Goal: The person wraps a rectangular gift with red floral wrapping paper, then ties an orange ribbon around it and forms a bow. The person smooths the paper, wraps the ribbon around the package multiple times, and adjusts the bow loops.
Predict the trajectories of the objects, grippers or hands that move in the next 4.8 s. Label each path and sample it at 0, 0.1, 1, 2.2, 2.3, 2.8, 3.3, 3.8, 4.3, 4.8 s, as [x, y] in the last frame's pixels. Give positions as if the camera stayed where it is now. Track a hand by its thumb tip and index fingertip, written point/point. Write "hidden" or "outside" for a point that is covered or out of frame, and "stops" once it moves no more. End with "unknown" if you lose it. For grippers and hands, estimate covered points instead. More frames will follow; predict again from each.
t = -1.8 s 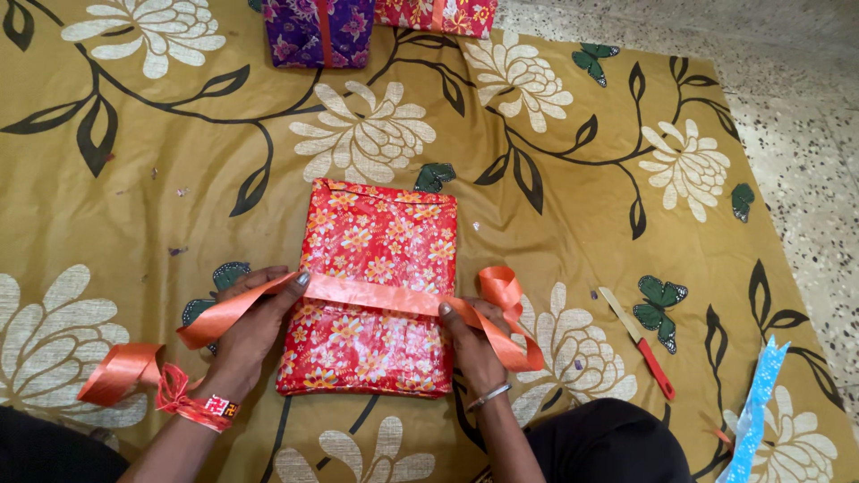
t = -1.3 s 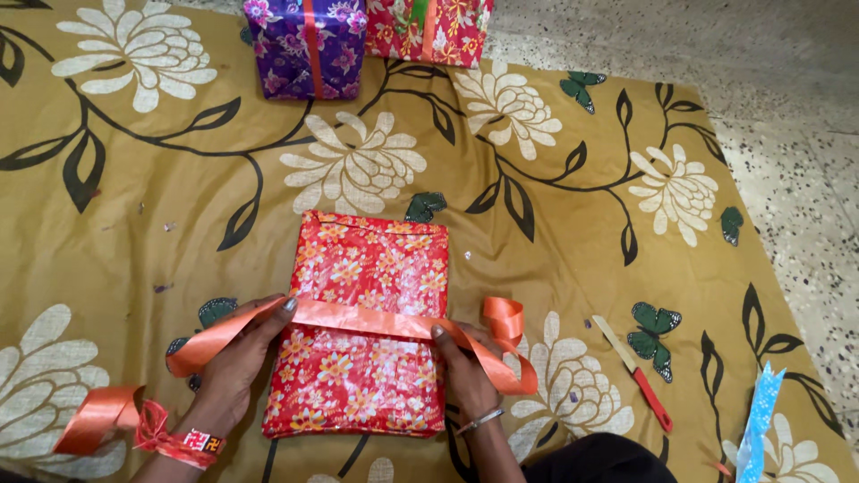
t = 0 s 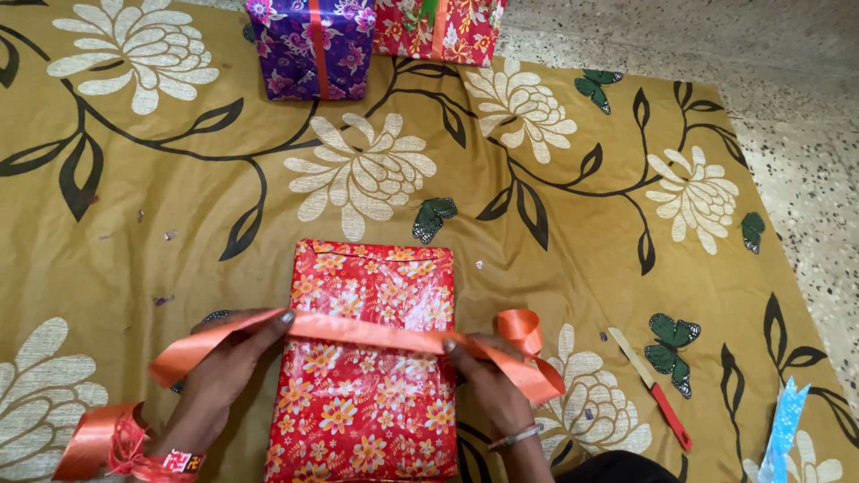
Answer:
flat red floral wrapped gift: [368, 362] [368, 362] [368, 362] [363, 413] [363, 415] [374, 334] [368, 337] [362, 328] [359, 324] [366, 330]
long orange satin ribbon: [368, 334] [371, 312] [383, 232] [471, 315] [461, 322] [455, 230] [449, 217] [480, 278] [488, 330] [469, 325]
left hand: [282, 321]/[290, 320] [283, 302]/[289, 299] [299, 214]/[302, 221] [281, 311]/[292, 308] [281, 308]/[292, 307] [284, 314]/[301, 316] [301, 325]/[309, 322] [289, 324]/[292, 317] [287, 314]/[291, 305] [294, 315]/[298, 310]
right hand: [453, 346]/[449, 344] [461, 327]/[454, 329] [467, 239]/[459, 238] [438, 370]/[441, 355] [440, 370]/[446, 353] [456, 286]/[455, 282] [458, 244]/[474, 216] [525, 268]/[512, 257] [563, 343]/[555, 337] [474, 340]/[475, 322]

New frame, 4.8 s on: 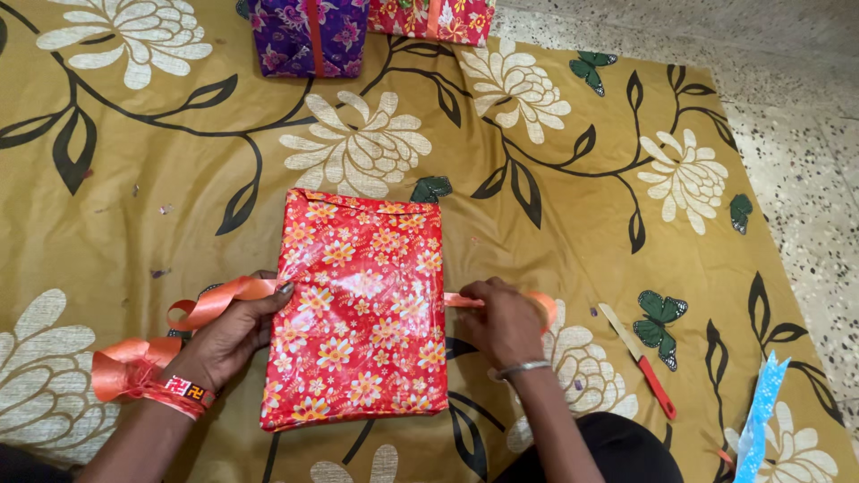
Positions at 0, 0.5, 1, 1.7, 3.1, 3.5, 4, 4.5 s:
long orange satin ribbon: [460, 301] [535, 315] [481, 278] [470, 300] [347, 356] [394, 322] [386, 347] [371, 315]
left hand: [287, 290]/[291, 286] [280, 283]/[290, 274] [285, 283]/[292, 276] [281, 284]/[293, 284] [364, 334]/[361, 323] [384, 341]/[362, 300] [385, 357]/[378, 275] [357, 332]/[347, 304]
right hand: [465, 315]/[466, 298] [462, 315]/[467, 308] [463, 302]/[456, 307] [487, 300]/[486, 299] [391, 292]/[409, 311] [376, 310]/[387, 299] [362, 348]/[364, 330] [392, 352]/[396, 317]

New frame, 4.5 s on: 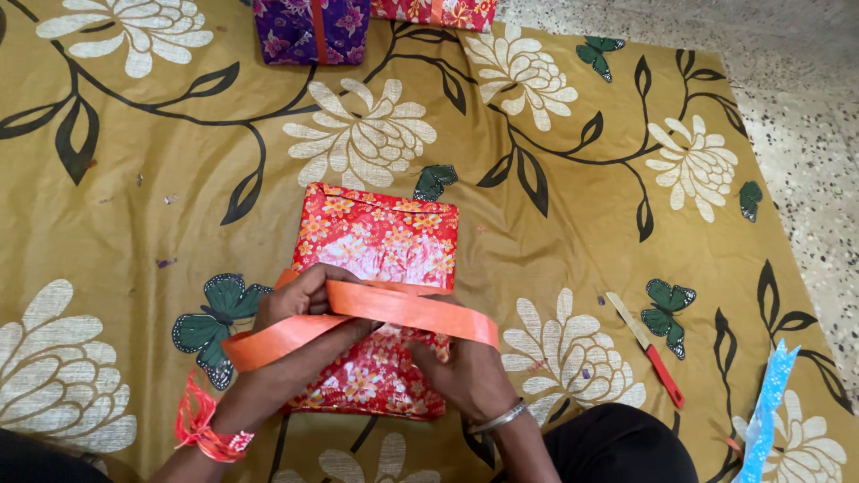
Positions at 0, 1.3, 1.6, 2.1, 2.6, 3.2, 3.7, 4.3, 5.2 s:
long orange satin ribbon: [383, 307] [360, 277] [411, 283] [397, 297] [398, 300] [399, 293] [398, 295] [396, 290] [371, 307]
left hand: [369, 324]/[358, 296] [195, 283]/[195, 239] [390, 278]/[405, 253] [350, 289]/[376, 260] [352, 298]/[369, 300] [355, 285]/[355, 270] [360, 291]/[349, 291] [360, 293]/[352, 289] [348, 307]/[344, 329]
right hand: [405, 344]/[408, 309] [467, 315]/[471, 306] [470, 310]/[473, 304] [499, 309]/[503, 306] [497, 317]/[501, 314] [523, 313]/[531, 313] [528, 317]/[540, 322] [469, 322]/[447, 315] [419, 312]/[412, 319]

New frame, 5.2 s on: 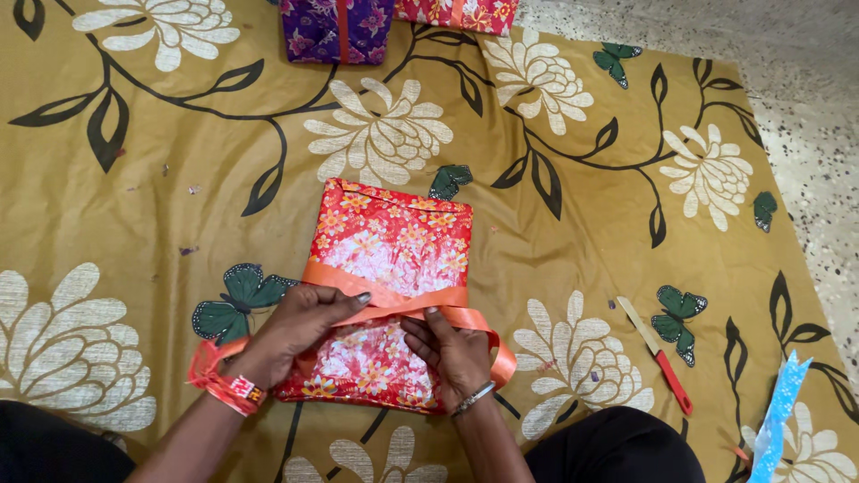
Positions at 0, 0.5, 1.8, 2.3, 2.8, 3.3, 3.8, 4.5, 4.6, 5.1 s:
long orange satin ribbon: [385, 301] [388, 291] [392, 293] [395, 291] [396, 294] [395, 296] [393, 292] [390, 287] stops
left hand: [363, 299]/[358, 321] [349, 274]/[337, 282] [356, 291]/[359, 289] [379, 292]/[374, 303] [365, 290]/[356, 296] [371, 286]/[355, 289] [370, 288]/[350, 295] [378, 357]/[378, 369] [383, 373]/[383, 387] [401, 389]/[390, 386]
right hand: [432, 308]/[424, 315] [433, 305]/[425, 310] [436, 300]/[431, 301] [419, 305]/[417, 298] [417, 309]/[417, 305] [420, 305]/[422, 308] [422, 291]/[426, 293] [405, 262]/[413, 262] [404, 254]/[410, 254] [404, 211]/[434, 211]

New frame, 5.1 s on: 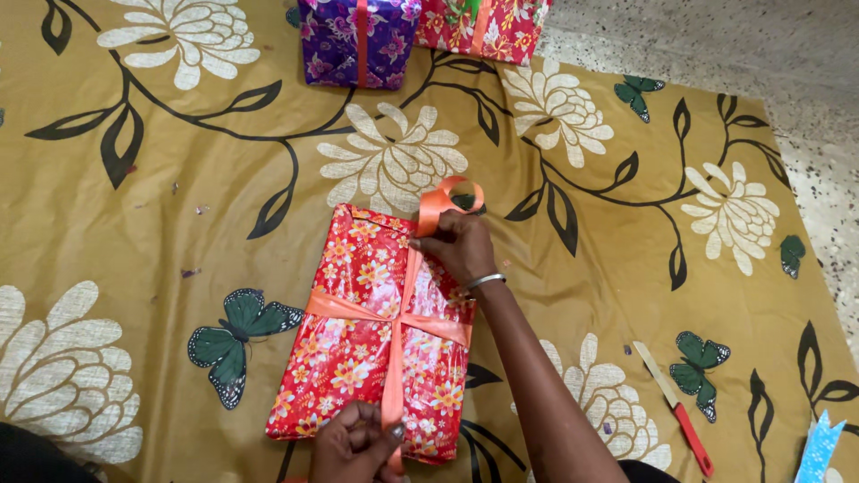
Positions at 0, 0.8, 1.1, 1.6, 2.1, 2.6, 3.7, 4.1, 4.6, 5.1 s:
flat red floral wrapped gift: [378, 331] [378, 331] [378, 331] [378, 331] [377, 331] [385, 320] [394, 371] [375, 365] [383, 369] [383, 369]
long orange satin ribbon: [400, 318] [400, 315] [399, 314] [395, 320] [395, 320] [399, 314] [400, 361] [386, 361] [391, 364] [379, 354]
left hand: [398, 430]/[388, 425] [392, 423]/[395, 428] [396, 432]/[390, 447] [377, 449]/[377, 461] [375, 448]/[365, 455] [374, 437]/[368, 450] [245, 350]/[275, 302] [243, 339]/[267, 316] [361, 352]/[356, 335] [458, 419]/[449, 391]
right hand: [415, 245]/[445, 246] [410, 243]/[439, 240] [410, 245]/[436, 241] [406, 241]/[437, 241] [407, 238]/[432, 230] [414, 218]/[416, 206] [547, 376]/[542, 361] [498, 398]/[492, 397] [461, 404]/[462, 401] [406, 366]/[389, 348]

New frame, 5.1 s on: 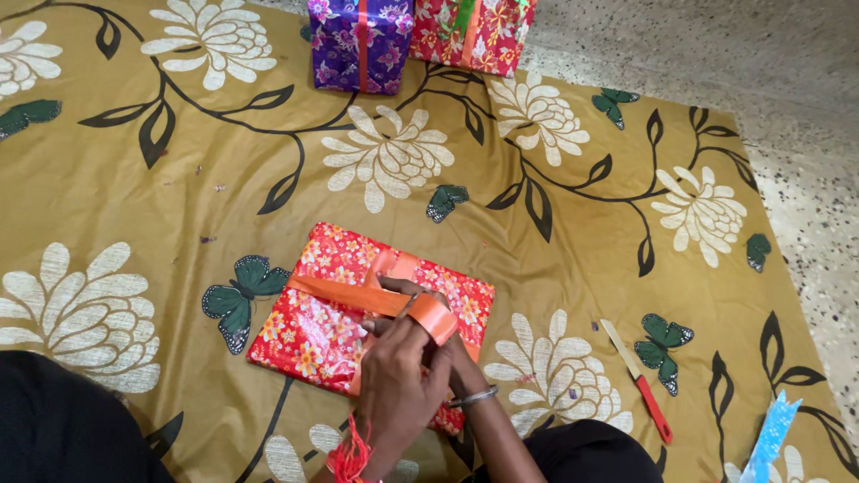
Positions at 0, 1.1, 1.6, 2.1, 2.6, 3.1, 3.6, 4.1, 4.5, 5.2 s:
long orange satin ribbon: [380, 302] [364, 335] [364, 340] [367, 332] [375, 326] [350, 295] [410, 311] [398, 322] [404, 323] [410, 311]
left hand: [442, 346]/[436, 326] [279, 283]/[280, 280] [289, 285]/[284, 280] [263, 273]/[268, 265] [279, 280]/[284, 279] [315, 300]/[317, 276] [388, 350]/[375, 349] [388, 333]/[388, 321] [415, 327]/[396, 362] [489, 411]/[441, 307]
right hand: [403, 318]/[389, 305] [344, 366]/[355, 322] [354, 365]/[360, 331] [358, 363]/[388, 358] [360, 358]/[395, 359] [352, 327]/[362, 325] [343, 324]/[350, 320] [410, 340]/[414, 307] [482, 352]/[481, 338] [531, 362]/[529, 375]

